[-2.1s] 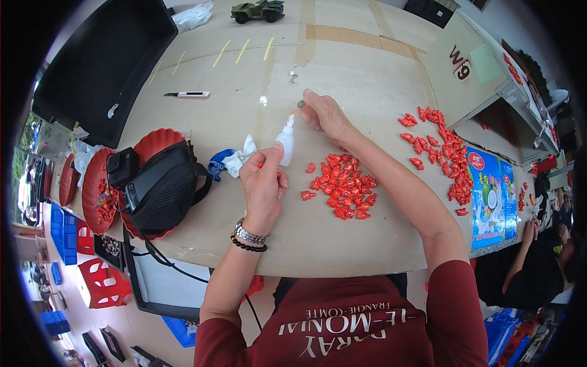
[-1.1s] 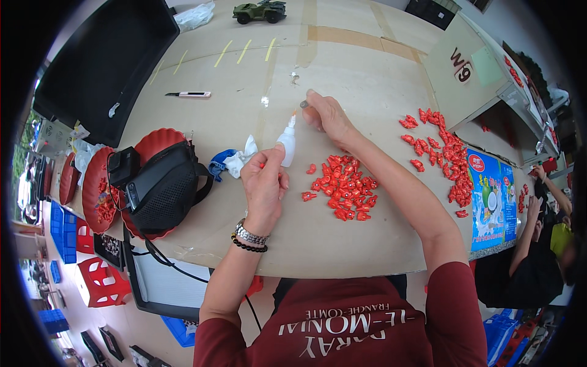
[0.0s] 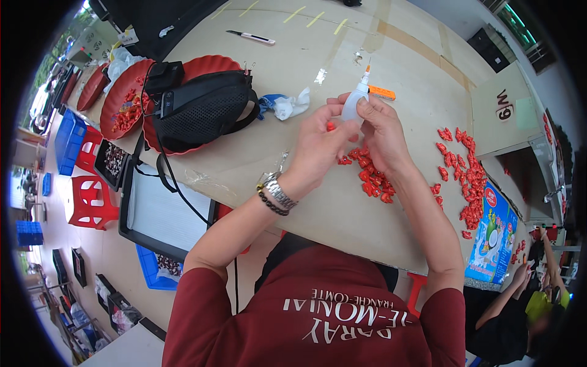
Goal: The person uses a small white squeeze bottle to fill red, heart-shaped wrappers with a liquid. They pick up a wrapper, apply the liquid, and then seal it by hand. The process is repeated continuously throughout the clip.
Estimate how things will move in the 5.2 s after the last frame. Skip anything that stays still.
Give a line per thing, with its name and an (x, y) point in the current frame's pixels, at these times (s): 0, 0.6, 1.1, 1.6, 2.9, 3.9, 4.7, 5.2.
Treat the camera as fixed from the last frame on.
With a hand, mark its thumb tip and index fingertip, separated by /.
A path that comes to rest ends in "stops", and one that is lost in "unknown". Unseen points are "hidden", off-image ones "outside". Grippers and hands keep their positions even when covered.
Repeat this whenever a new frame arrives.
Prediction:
small white squeeze bottle: (356, 102) (373, 114) (364, 140) (366, 150) (446, 232) (450, 234) (457, 238) (455, 239)
crumpled white tissue: (292, 105) (329, 110) (339, 101) (346, 107) (356, 107) stops
small red plastic piece: hidden hidden hidden hidden (423, 216) (428, 230) (431, 243) (430, 244)
small red plastic piece: hidden hidden (320, 156) hidden (398, 234) hidden (416, 240) hidden
left hand: (361, 125)/(350, 113) (319, 113)/(311, 115) (327, 106)/(336, 104) (338, 106)/(341, 110) (422, 205)/(424, 196) (429, 224)/(424, 226) (423, 251)/(434, 234) (426, 250)/(433, 237)
right hand: (359, 99)/(342, 98) (374, 111)/(360, 112) (364, 151)/(357, 147) (367, 163)/(363, 162) (427, 225)/(433, 211) (430, 231)/(432, 226) (445, 241)/(447, 234) (438, 243)/(444, 235)

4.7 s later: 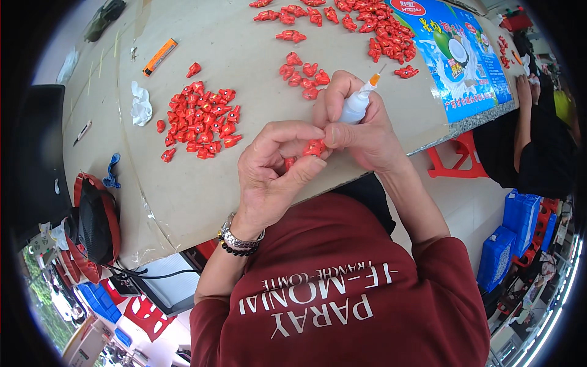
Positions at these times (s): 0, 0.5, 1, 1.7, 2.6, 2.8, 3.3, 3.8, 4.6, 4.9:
small white squeeze bottle: (356, 105) (355, 108) (345, 106) (336, 104) (350, 123) (349, 132) (350, 136) (344, 139) stops
small red plastic piece: (316, 148) (313, 152) (304, 145) (295, 148) (276, 142) (274, 140) (276, 140) stops
small red plastic piece: (290, 163) hidden hidden hidden (260, 160) (259, 161) (261, 161) stops
left hand: (318, 164)/(313, 130) (315, 165)/(312, 136) (303, 158)/(305, 129) (301, 160)/(298, 128) (290, 154)/(278, 122) (287, 151)/(279, 120) (288, 151)/(281, 123) stops
right hand: (325, 134)/(338, 111) (319, 144)/(335, 115) (312, 131)/(315, 110) (302, 120)/(309, 112) (341, 135)/(337, 110) (345, 140)/(347, 117) (349, 150)/(358, 120) (337, 152)/(348, 125) stops

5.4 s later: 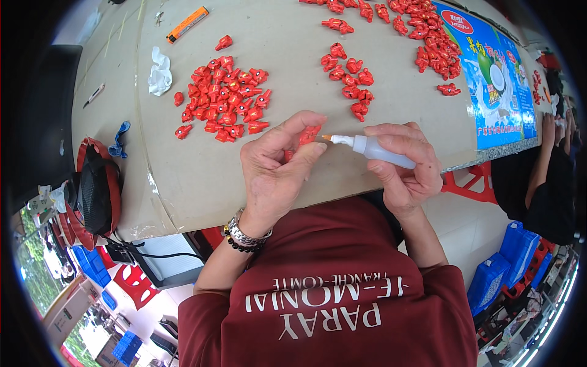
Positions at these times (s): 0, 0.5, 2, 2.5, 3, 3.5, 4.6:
small white squeeze bottle: (380, 150) (387, 148) (119, 95) (121, 96) (117, 94) (219, 97) (469, 197)
small red plastic piece: (308, 134) (308, 134) (233, 182) (227, 183) (206, 176) (185, 173) (346, 162)
small red plastic piece: (289, 156) (289, 156) (226, 199) (220, 199) hidden hidden hidden
right hand: (367, 158)/(386, 138) (375, 159)/(394, 137) (117, 105)/(116, 92) (119, 105)/(118, 93) (115, 103)/(112, 92) (211, 111)/(218, 64) (471, 197)/(475, 188)

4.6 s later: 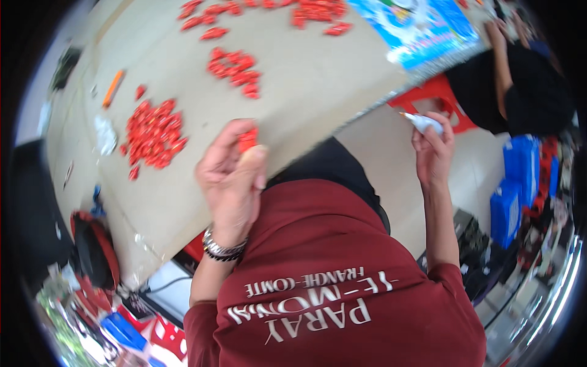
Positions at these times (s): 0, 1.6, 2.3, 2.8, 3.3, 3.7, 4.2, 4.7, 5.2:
small white squeeze bottle: (426, 124) (267, 118) (267, 118) (266, 118) (265, 119) (265, 120) (266, 120) (284, 80) (266, 112)
small red plastic piece: (248, 140) (215, 143) (215, 142) (215, 142) (215, 142) (215, 142) (215, 142) (214, 137) (231, 144)
left hand: (257, 150)/(245, 118) (228, 145)/(217, 124) (227, 144)/(218, 124) (227, 145)/(217, 124) (227, 144)/(218, 124) (226, 144)/(217, 124) (227, 144)/(217, 124) (224, 146)/(206, 116) (231, 152)/(231, 144)
right hand: (426, 123)/(427, 112) (270, 124)/(266, 106) (267, 125)/(265, 105) (266, 124)/(263, 107) (264, 127)/(263, 108) (264, 128)/(264, 111) (265, 128)/(263, 111) (278, 92)/(286, 61) (244, 134)/(240, 111)

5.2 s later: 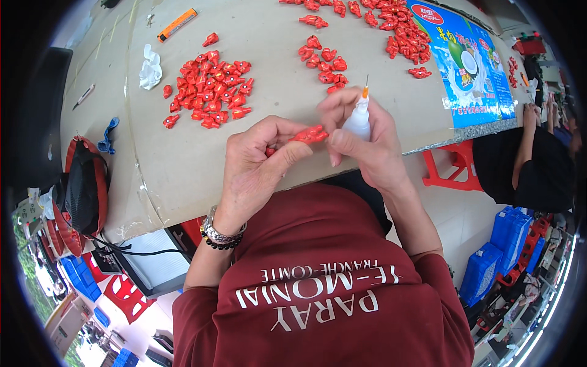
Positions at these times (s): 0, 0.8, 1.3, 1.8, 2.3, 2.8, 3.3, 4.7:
small white squeeze bottle: (358, 123) (347, 146) (346, 149) (345, 148) (346, 147) (347, 134) (345, 147) (342, 159)
small red plastic piece: (310, 136) (300, 138) (300, 140) (301, 141) (302, 140) (303, 131) (306, 140) (303, 148)
left hand: (307, 143)/(305, 135) (293, 138)/(298, 139) (293, 141)/(298, 142) (294, 143)/(299, 143) (294, 144)/(298, 143) (290, 133)/(296, 133) (292, 136)/(294, 139) (292, 146)/(295, 148)
right hand: (330, 133)/(331, 109) (308, 145)/(316, 138) (308, 147)/(316, 139) (308, 146)/(316, 140) (308, 145)/(316, 139) (308, 141)/(309, 124) (307, 149)/(312, 132) (305, 158)/(310, 142)

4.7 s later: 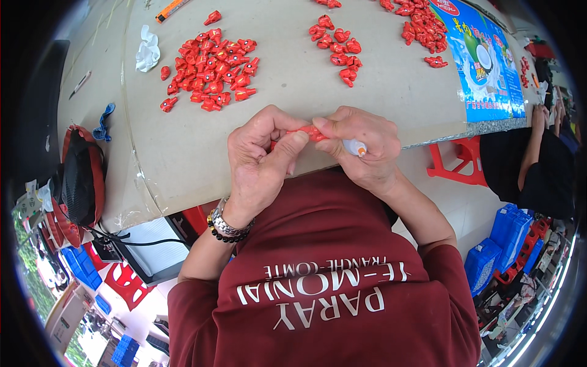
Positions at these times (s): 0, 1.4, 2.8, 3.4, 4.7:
small white squeeze bottle: (354, 147) (360, 143) (471, 86) (460, 87) (401, 116)
small red plastic piece: (313, 134) (314, 128) (443, 73) hidden (457, 67)
small red plastic piece: hidden hidden (277, 114) (298, 91) (296, 105)
left hand: (300, 131)/(304, 133) (302, 134)/(298, 126) (276, 122)/(286, 89) (274, 88)/(311, 76) (276, 97)/(301, 95)
right hand: (313, 144)/(320, 127) (319, 141)/(324, 119) (452, 76)/(452, 74) (441, 85)/(453, 57) (394, 136)/(415, 105)

